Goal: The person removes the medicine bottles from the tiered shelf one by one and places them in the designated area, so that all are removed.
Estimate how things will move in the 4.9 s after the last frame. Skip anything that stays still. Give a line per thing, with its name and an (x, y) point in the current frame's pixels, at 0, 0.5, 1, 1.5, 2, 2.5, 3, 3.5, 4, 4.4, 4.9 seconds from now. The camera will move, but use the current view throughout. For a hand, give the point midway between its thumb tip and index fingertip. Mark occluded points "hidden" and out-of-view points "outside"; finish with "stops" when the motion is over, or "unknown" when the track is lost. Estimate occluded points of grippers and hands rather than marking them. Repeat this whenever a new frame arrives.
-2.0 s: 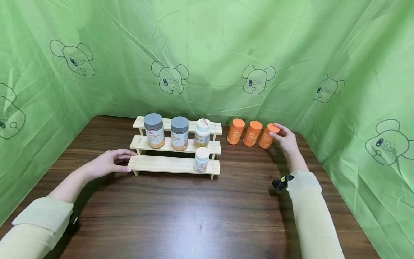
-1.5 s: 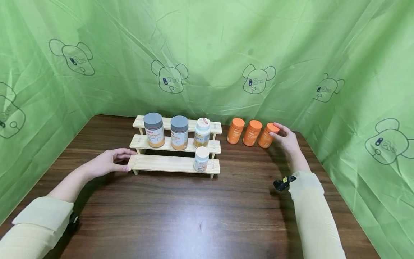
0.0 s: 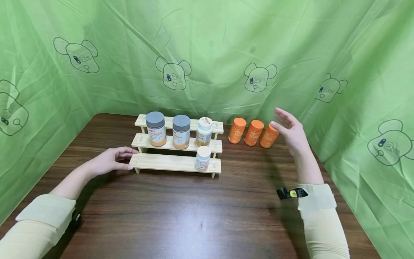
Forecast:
white bottle with yellow label: (204, 132) (204, 132) (204, 132) (204, 132) (204, 132) (204, 132) (204, 132) (205, 130) (212, 128) (221, 129) (231, 132)
right hand: (274, 115) (261, 113) (245, 114) (225, 119) (210, 123) (205, 124) (204, 123) (206, 121) (214, 118) (223, 118) (235, 122)

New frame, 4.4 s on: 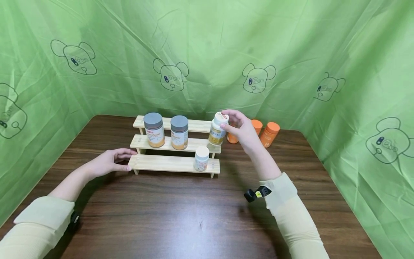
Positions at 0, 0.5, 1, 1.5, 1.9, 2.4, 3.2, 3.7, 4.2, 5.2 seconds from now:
white bottle with yellow label: (219, 129) (229, 132) (238, 136) (241, 140) (239, 143) (236, 146) stops
right hand: (221, 118) (232, 122) (241, 127) (244, 132) (242, 136) (239, 139) (241, 134) (240, 127) (234, 120) (205, 112)

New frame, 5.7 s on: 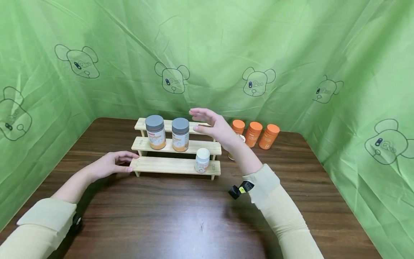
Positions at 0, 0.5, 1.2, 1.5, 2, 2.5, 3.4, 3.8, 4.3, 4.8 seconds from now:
smaller gray-capped bottle: (180, 135) (180, 135) (180, 135) (181, 136) (182, 133) (187, 131) (208, 125) (222, 123) (238, 126) (253, 130)
right hand: (191, 119) (180, 122) (177, 125) (177, 125) (178, 122) (184, 120) (209, 113) (224, 112) (241, 114) (257, 119)

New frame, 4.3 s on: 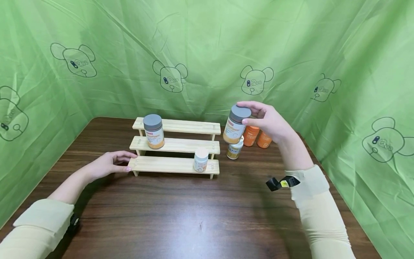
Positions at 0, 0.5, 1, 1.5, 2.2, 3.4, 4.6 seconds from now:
smaller gray-capped bottle: (236, 124) (252, 129) (262, 132) (260, 139) (254, 146) stops
right hand: (240, 113) (256, 117) (266, 122) (264, 130) (259, 138) (258, 139) (254, 115)

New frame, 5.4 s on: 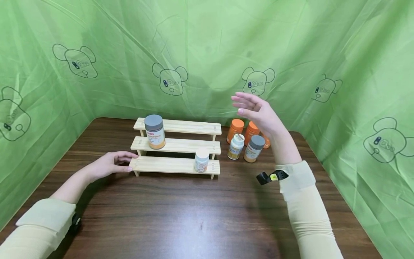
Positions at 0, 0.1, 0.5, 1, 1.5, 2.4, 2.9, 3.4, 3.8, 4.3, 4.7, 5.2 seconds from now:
larger gray-capped bottle: (155, 132) (155, 132) (155, 132) (155, 132) (155, 132) (155, 132) (155, 132) (155, 132) (155, 132) (157, 131) (160, 131) (167, 129)
right hand: (237, 101) (234, 101) (220, 101) (196, 105) (175, 111) (158, 119) (154, 120) (151, 120) (151, 120) (153, 119) (156, 117) (163, 116)

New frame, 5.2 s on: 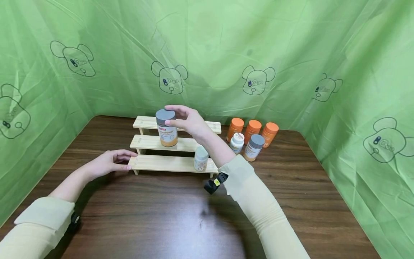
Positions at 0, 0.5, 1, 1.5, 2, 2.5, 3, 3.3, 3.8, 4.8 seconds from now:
larger gray-capped bottle: (167, 128) (176, 125) (187, 120) (199, 119) (216, 120) (232, 122) (249, 123) (259, 125) (274, 130) (281, 142)
right hand: (162, 114) (173, 111) (187, 106) (200, 105) (217, 105) (235, 108) (254, 111) (265, 112) (282, 119) (288, 132)

